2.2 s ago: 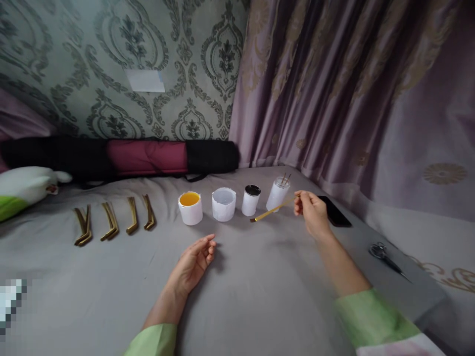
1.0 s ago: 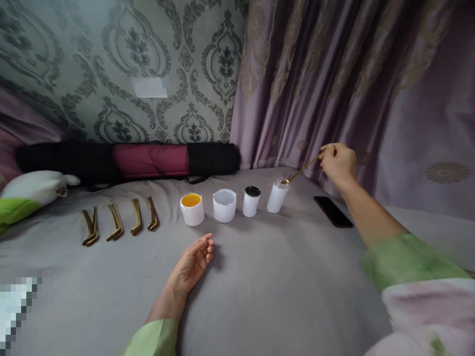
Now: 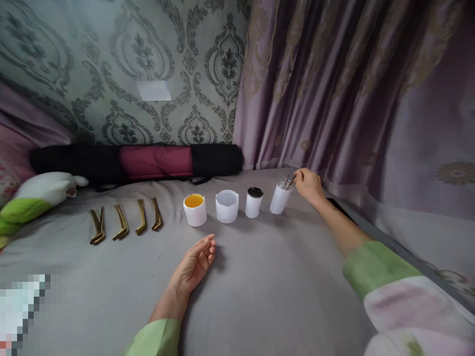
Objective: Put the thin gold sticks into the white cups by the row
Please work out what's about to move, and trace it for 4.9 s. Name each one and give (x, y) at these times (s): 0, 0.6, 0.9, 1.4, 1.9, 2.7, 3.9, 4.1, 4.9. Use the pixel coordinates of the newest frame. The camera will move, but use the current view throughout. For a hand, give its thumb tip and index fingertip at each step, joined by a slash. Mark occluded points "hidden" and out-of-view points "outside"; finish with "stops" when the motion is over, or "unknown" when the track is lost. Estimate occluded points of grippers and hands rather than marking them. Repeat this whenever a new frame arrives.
left hand: (210, 241)/(213, 236) (210, 241)/(213, 236) (211, 241)/(213, 235) (211, 241)/(213, 235) (210, 241)/(213, 235) (208, 240)/(212, 235) (209, 240)/(211, 238) (208, 239)/(209, 238) (168, 226)/(169, 226)
right hand: (298, 173)/(292, 174) (293, 177)/(288, 178) (295, 175)/(290, 176) (294, 175)/(289, 178) (293, 177)/(291, 177) (303, 182)/(299, 184) (237, 226)/(236, 234) stops

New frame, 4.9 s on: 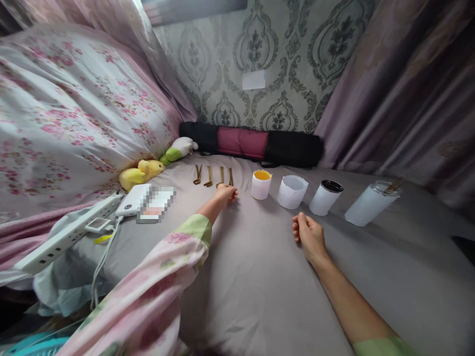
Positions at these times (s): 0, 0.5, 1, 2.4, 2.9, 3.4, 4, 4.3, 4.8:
left hand: (238, 190)/(238, 190) (229, 186)/(229, 186) (227, 184)/(228, 183) (229, 186)/(227, 181) (228, 185)/(227, 181) (229, 184)/(228, 181) (234, 181)/(234, 182) (237, 179)/(236, 179) (242, 182)/(241, 181)

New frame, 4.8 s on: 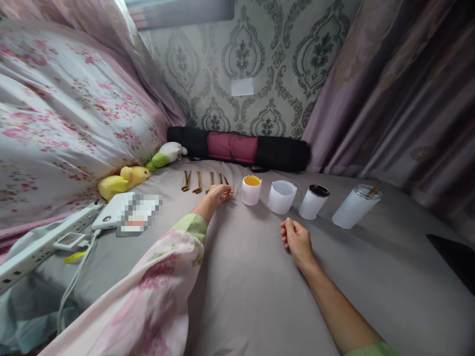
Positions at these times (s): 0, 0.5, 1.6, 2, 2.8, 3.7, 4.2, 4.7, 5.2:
thin gold stick: (227, 184) (230, 188) (234, 190) (236, 187) (253, 183) (277, 202) (290, 212) (291, 217) (292, 217)
left hand: (232, 188)/(231, 186) (235, 194)/(235, 191) (242, 200)/(243, 198) (245, 205)/(247, 200) (252, 212)/(258, 208) (258, 221)/(265, 216) (262, 225)/(265, 218) (263, 226)/(265, 219) (261, 223)/(266, 222)
right hand: (287, 218)/(281, 227) (287, 218)/(281, 227) (286, 218)/(281, 227) (286, 219)/(281, 227) (288, 219)/(281, 220) stops

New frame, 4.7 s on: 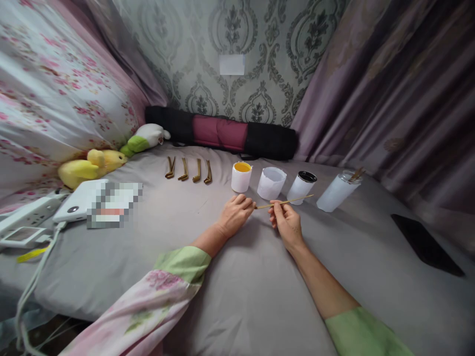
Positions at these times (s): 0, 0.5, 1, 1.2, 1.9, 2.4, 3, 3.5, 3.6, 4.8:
right hand: (277, 203)/(271, 202) (276, 203)/(271, 204) (277, 203)/(272, 203) (278, 203)/(273, 203) (280, 202)/(274, 202) (277, 203)/(272, 203) (282, 202)/(276, 202) (294, 200)/(287, 200) (297, 199)/(289, 200) (308, 199)/(301, 201)

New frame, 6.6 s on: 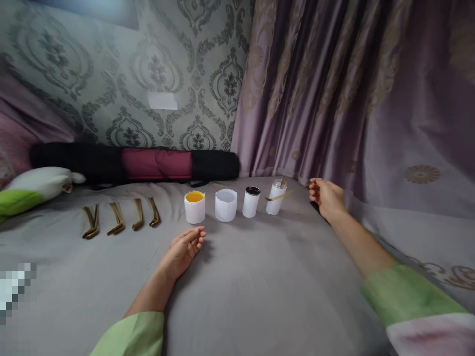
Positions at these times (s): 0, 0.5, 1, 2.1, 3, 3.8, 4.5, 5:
thin gold stick: (288, 193) (304, 173) (299, 173) (284, 182) (283, 182) (284, 182) hidden hidden
right hand: (315, 180)/(312, 181) (332, 161)/(326, 160) (319, 155)/(312, 157) (289, 175)/(286, 176) (285, 178)/(285, 181) (288, 178)/(287, 180) (294, 178)/(292, 180) (300, 180)/(296, 183)

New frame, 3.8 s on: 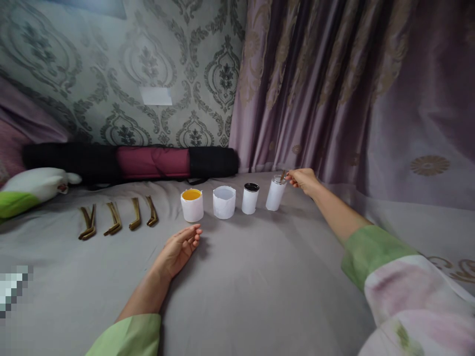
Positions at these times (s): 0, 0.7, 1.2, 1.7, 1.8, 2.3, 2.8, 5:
left hand: (196, 230)/(200, 226) (196, 230)/(199, 225) (196, 231)/(199, 226) (196, 231)/(200, 225) (196, 231)/(200, 225) (197, 229)/(199, 226) (197, 229)/(198, 225) (149, 218)/(150, 215)
right hand: (288, 173)/(287, 175) (294, 172)/(292, 175) (300, 175)/(296, 178) (284, 189)/(281, 194) (280, 192)/(277, 196) (243, 211)/(241, 218) (228, 218)/(227, 226) (228, 219)/(226, 228)

